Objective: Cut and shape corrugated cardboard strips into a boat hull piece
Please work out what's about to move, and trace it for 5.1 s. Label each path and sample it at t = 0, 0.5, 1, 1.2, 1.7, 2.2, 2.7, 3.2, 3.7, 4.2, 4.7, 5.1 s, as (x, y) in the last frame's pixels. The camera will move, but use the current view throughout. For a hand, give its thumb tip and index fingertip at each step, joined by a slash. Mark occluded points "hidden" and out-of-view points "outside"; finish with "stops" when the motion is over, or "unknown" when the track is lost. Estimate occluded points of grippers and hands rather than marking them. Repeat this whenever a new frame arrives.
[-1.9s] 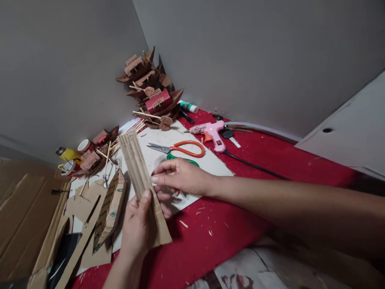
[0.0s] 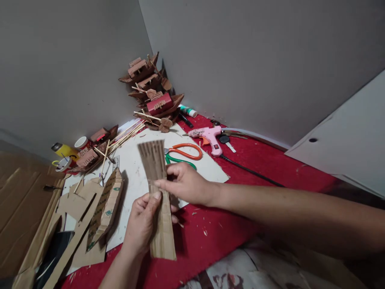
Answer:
long corrugated cardboard strip: (159, 199) (161, 192) (163, 201) (164, 172) (162, 173) (154, 212) (146, 207) (167, 213) (164, 213) (165, 221) (147, 185) (135, 189)
right hand: (156, 181)/(161, 188) (159, 184)/(161, 190) (162, 188)/(161, 193) (158, 188)/(162, 193) (154, 175)/(162, 184) (160, 220)/(165, 221) (153, 207)/(168, 209) (158, 182)/(149, 171) (159, 186)/(159, 188) (154, 178)/(162, 175) (167, 153)/(169, 155) (160, 225)/(160, 228)

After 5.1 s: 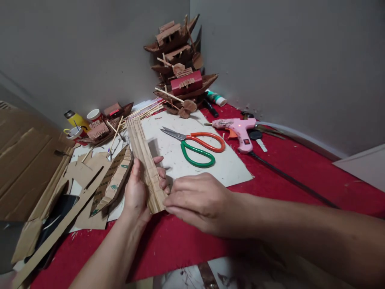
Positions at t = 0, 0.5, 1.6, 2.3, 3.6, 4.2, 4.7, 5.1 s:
right hand: (170, 207)/(168, 210) (167, 219)/(169, 222) (168, 216)/(169, 222) (170, 210)/(172, 218) (173, 214)/(175, 221) (170, 213)/(170, 222) (171, 212)/(171, 219) (172, 215)/(172, 222)

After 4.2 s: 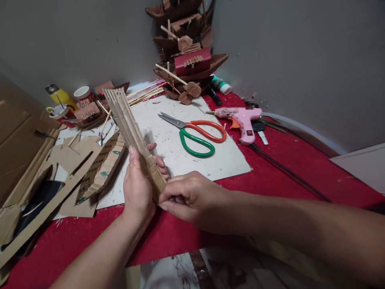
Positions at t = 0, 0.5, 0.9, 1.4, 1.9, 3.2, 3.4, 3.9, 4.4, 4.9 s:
long corrugated cardboard strip: (137, 146) (139, 147) (140, 146) (139, 146) (140, 145) (139, 143) (139, 141) (140, 135) (137, 141) (159, 100)
left hand: (134, 147)/(155, 145) (135, 148)/(156, 146) (137, 148)/(158, 147) (137, 146)/(157, 147) (139, 148)/(158, 147) (137, 147)/(157, 146) (138, 147)/(157, 146) (143, 148)/(163, 147) (133, 140)/(157, 145) (173, 163)/(171, 159)
right hand: (164, 203)/(163, 212) (166, 201)/(165, 209) (166, 205)/(166, 212) (165, 203)/(167, 209) (165, 203)/(166, 210) (165, 203)/(163, 209) (166, 204)/(166, 211) (167, 204)/(178, 208) (163, 178)/(176, 189) (169, 154)/(178, 166)

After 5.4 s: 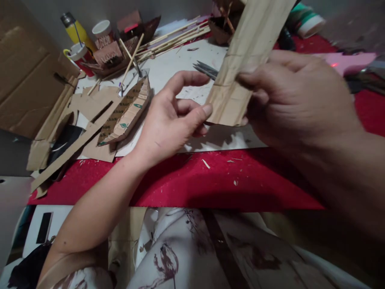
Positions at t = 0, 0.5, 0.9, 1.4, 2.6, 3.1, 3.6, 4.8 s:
long corrugated cardboard strip: (250, 48) (291, 17) outside outside outside outside hidden (221, 137)
left hand: (218, 110)/(214, 89) (255, 118)/(252, 114) (249, 140)/(272, 136) (245, 141)/(279, 137) unknown
right hand: (237, 78)/(233, 90) (273, 47)/(234, 49) outside/(255, 15) (293, 14)/(247, 22) outside/(267, 6) outside/(269, 2) unknown

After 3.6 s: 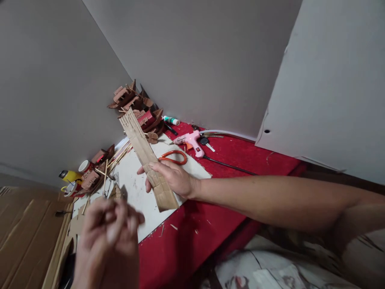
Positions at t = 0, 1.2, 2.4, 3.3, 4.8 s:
long corrugated cardboard strip: (148, 161) (152, 229) (159, 231) (163, 233) (157, 231)
right hand: (148, 165)/(139, 175) (142, 184)/(150, 191) (144, 194)/(143, 192) (147, 189)/(147, 189) (145, 194)/(145, 192)

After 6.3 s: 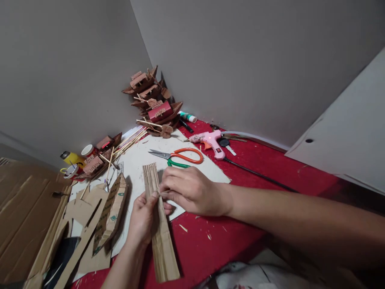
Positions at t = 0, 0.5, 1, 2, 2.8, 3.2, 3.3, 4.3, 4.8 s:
left hand: (163, 191)/(165, 194) (164, 192)/(169, 192) (166, 198)/(167, 191) (158, 196)/(160, 191) (164, 200)/(164, 193) (164, 201)/(163, 195) (166, 201)/(164, 194) stops

